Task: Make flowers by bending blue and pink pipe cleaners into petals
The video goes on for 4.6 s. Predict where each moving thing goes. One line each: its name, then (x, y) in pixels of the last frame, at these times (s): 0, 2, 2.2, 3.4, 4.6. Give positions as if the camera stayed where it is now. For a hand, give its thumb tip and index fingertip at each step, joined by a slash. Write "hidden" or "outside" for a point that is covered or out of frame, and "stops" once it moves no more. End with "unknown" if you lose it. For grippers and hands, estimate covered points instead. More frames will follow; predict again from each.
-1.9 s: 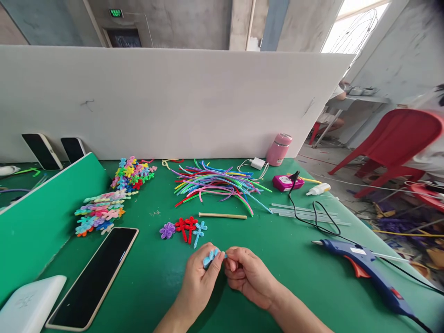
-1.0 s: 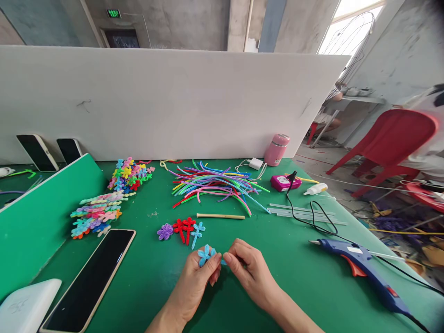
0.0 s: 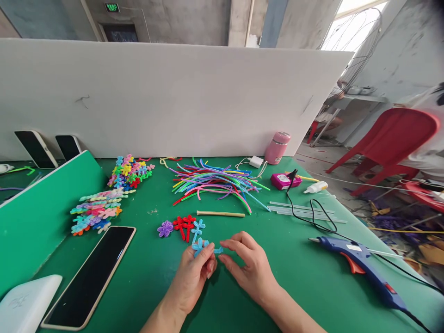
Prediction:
light blue pipe cleaner flower: (202, 247) (194, 241) (192, 241) (202, 250) (200, 245)
left hand: (216, 243)/(209, 258) (206, 238)/(202, 253) (206, 237)/(200, 252) (218, 248)/(217, 262) (216, 246)/(213, 257)

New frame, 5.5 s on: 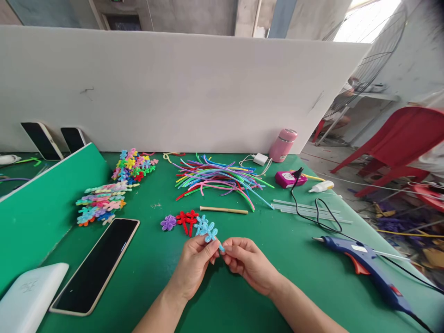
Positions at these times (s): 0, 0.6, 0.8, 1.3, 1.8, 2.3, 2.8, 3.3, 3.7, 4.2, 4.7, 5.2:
light blue pipe cleaner flower: (211, 233) (210, 233) (211, 234) (222, 235) (234, 226) (236, 231) (236, 232) (238, 227) (237, 231) (236, 234) (236, 229) (236, 229)
left hand: (221, 241)/(220, 251) (218, 239)/(222, 247) (219, 240)/(220, 250) (227, 249)/(225, 260) (225, 243)/(225, 255) (224, 242)/(223, 248) (224, 243)/(222, 249) (221, 242)/(221, 250) (221, 241)/(222, 254) (220, 246)/(218, 254) (223, 245)/(223, 257) (218, 239)/(220, 253)
right hand: (224, 246)/(225, 257) (225, 244)/(227, 256) (223, 243)/(224, 254) (220, 246)/(220, 248) (228, 235)/(223, 236) (225, 240)/(224, 249) (224, 242)/(229, 252) (225, 236)/(225, 244) (225, 241)/(220, 249) (224, 243)/(220, 250) (223, 239)/(225, 249) (225, 239)/(226, 249)

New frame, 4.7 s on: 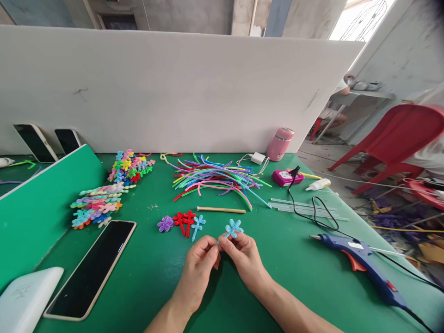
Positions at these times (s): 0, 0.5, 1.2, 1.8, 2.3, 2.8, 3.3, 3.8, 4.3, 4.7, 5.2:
light blue pipe cleaner flower: (233, 228) (232, 228) (230, 228) (228, 233) (229, 235) (242, 218) (233, 230) (230, 231) (228, 232) (231, 232) (227, 233)
left hand: (219, 245)/(220, 257) (215, 240)/(216, 254) (219, 245)/(219, 256) (218, 256)/(217, 264) (216, 259)/(219, 267) (218, 257)/(222, 262) (221, 253)/(226, 251) (223, 248)/(225, 256) (229, 252)/(225, 268) (226, 256)/(225, 275) (225, 254)/(223, 275)
right hand: (220, 239)/(221, 249) (221, 239)/(223, 249) (220, 242)/(224, 252) (219, 245)/(224, 255) (220, 248)/(223, 257) (230, 230)/(234, 237) (224, 245)/(231, 253) (228, 241)/(226, 243) (226, 236)/(228, 247) (227, 236)/(236, 246) (229, 233)/(230, 245)

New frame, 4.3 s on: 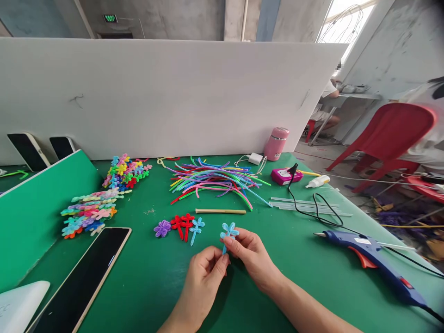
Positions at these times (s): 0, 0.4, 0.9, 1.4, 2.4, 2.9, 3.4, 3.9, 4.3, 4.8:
light blue pipe cleaner flower: (228, 232) (231, 233) (227, 235) (223, 230) (204, 222) stops
left hand: (229, 253)/(226, 271) (227, 258)/(226, 279) (225, 257)/(224, 280) (221, 257)/(224, 270) (215, 247)/(212, 235) (214, 246)/(211, 236) (214, 245)/(210, 237) (213, 246)/(210, 239) (211, 245)/(209, 242) (210, 244)/(210, 239)
right hand: (225, 236)/(228, 248) (226, 236)/(237, 247) (228, 233)/(230, 246) (225, 224)/(225, 221) (243, 226)/(239, 215) (398, 301)/(417, 270) (401, 293)/(396, 263) (315, 270)/(308, 248) (226, 217)/(221, 203) (227, 217)/(220, 206)

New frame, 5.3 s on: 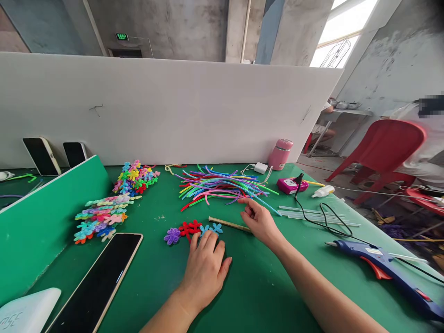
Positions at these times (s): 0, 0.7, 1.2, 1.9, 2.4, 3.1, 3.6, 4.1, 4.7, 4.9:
pair of pink pipe cleaners: hidden hidden (212, 186) (238, 164) (227, 165) (185, 188) (229, 265) (223, 255) stops
bunch of multicolored pipe cleaners: (223, 186) (223, 186) (223, 186) (223, 186) (223, 186) (223, 186) (221, 184) (220, 173) stops
left hand: (228, 255)/(227, 247) (230, 258)/(228, 242) (230, 257)/(228, 244) (223, 250)/(226, 241) (221, 200)/(220, 196) (175, 167)/(180, 167) (227, 243)/(232, 253) (228, 244)/(233, 259) stops
right hand: (242, 212)/(237, 204) (218, 198)/(208, 189) (217, 191)/(215, 195) (234, 147)/(230, 151) (225, 154)/(220, 158) (226, 208)/(220, 209) (231, 190)/(225, 172) (226, 177)/(227, 175) (224, 169)/(229, 173) (225, 168)/(228, 171)

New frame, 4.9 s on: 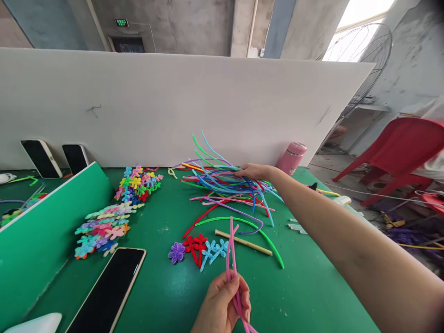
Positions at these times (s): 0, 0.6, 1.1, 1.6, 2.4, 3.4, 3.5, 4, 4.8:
pair of pink pipe cleaners: (234, 285) (235, 285) (235, 285) (235, 285) (235, 284) (235, 285) (234, 285) (235, 286) (237, 295)
bunch of multicolored pipe cleaners: (227, 180) (228, 188) (221, 190) (225, 185) (230, 175) (228, 190) (224, 192) (220, 189) (226, 189)
green pipe cleaner: (250, 224) (250, 224) (250, 224) (250, 224) (250, 224) (250, 224) (250, 224) (250, 224) (270, 221)
right hand: (233, 177)/(235, 180) (234, 172)/(237, 177) (232, 201)/(226, 176) (238, 190)/(230, 182) (239, 176)/(230, 173) (236, 184)/(228, 177) (231, 197)/(225, 182) (231, 187)/(218, 179) (269, 216)/(268, 217)

